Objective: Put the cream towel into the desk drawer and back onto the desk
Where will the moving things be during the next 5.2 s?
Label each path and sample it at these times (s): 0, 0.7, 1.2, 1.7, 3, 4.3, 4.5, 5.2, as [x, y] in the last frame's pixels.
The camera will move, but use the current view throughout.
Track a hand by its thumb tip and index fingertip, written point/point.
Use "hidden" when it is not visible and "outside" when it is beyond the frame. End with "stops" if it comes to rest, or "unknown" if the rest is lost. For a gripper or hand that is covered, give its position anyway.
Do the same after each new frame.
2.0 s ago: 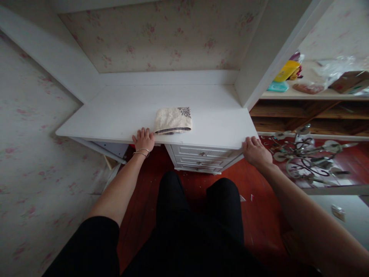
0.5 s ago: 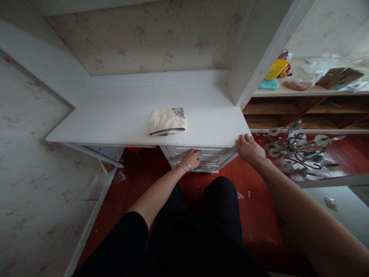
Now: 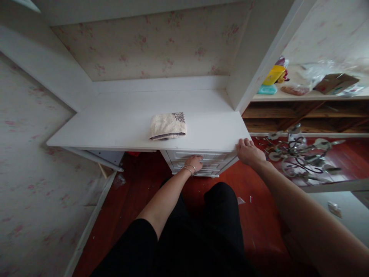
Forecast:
cream towel with dark pattern: [168, 125] [168, 125] [168, 125] [168, 125] [188, 161] [191, 160] [191, 161] [214, 161]
white-fronted wooden desk drawer: [199, 155] [199, 157] [204, 179] [203, 191] stops
left hand: [201, 164]/[203, 159] [202, 164]/[203, 162] [207, 212]/[208, 207] [207, 236]/[211, 228] [164, 197]/[167, 195] [173, 200]/[175, 199] [173, 199]/[175, 198] [174, 201]/[174, 206]
right hand: [237, 145]/[239, 141] [238, 145]/[239, 140] [238, 148]/[239, 140] [210, 143]/[210, 143] [184, 176]/[179, 170] [181, 164]/[174, 157] [182, 165]/[175, 157] [210, 171]/[202, 160]

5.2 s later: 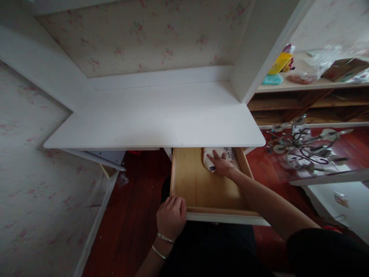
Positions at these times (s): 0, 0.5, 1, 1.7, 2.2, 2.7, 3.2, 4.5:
cream towel with dark pattern: [220, 157] [223, 193] [216, 192] [191, 183] [194, 157] [205, 157] [221, 170] [192, 159]
right hand: [217, 167]/[208, 156] [229, 201]/[217, 196] [218, 201]/[210, 198] [184, 194]/[181, 188] [187, 161]/[180, 154] [201, 164]/[193, 153] [224, 180]/[212, 169] [186, 165]/[179, 161]

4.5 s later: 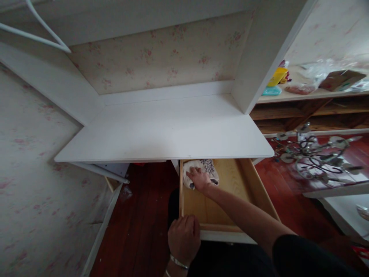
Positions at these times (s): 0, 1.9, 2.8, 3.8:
cream towel with dark pattern: [200, 171] [229, 213] [190, 204] [185, 173]
left hand: [193, 218]/[195, 225] [193, 222]/[195, 227] [178, 225]/[175, 213] [179, 227]/[180, 217]
right hand: [194, 177]/[187, 173] [241, 227]/[230, 225] [185, 195]/[182, 196] [184, 169]/[181, 167]

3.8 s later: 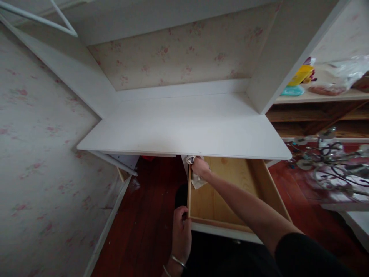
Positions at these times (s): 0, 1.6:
cream towel with dark pattern: [194, 169] [270, 215]
right hand: [194, 165]/[190, 163] [290, 220]/[269, 216]

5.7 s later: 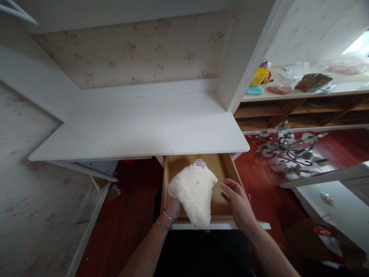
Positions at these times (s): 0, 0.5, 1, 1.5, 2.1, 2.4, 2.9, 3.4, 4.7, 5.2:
cream towel with dark pattern: [194, 190] [230, 200] [231, 186] [228, 168] [227, 170] [281, 162] [250, 187] [217, 167] hidden [196, 167]
white-fronted wooden desk drawer: [204, 193] [204, 193] [204, 193] [204, 193] [203, 193] [203, 182] [199, 162] [194, 158] stops
left hand: [184, 184]/[186, 180] [215, 212]/[226, 211] [190, 207]/[196, 207] [190, 211]/[192, 210] [191, 235]/[189, 217] [188, 212]/[190, 196] [184, 159]/[184, 148] [171, 146]/[170, 139] [162, 142]/[160, 136] [161, 141]/[160, 136]
right hand: [221, 184]/[223, 180] [229, 189]/[219, 190] [247, 201]/[229, 185] [222, 172]/[215, 167] [227, 171]/[218, 165] [282, 161]/[287, 153] [255, 182]/[259, 180] [223, 163]/[220, 160] unknown

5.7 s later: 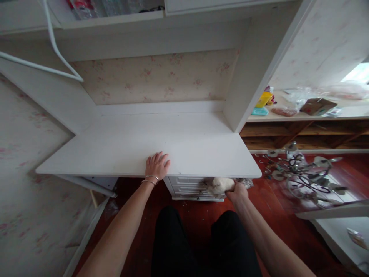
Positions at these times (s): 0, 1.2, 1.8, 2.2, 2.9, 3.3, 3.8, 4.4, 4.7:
cream towel with dark pattern: hidden hidden hidden [227, 202] [224, 216] [214, 230] [223, 229] [217, 220] [228, 237]

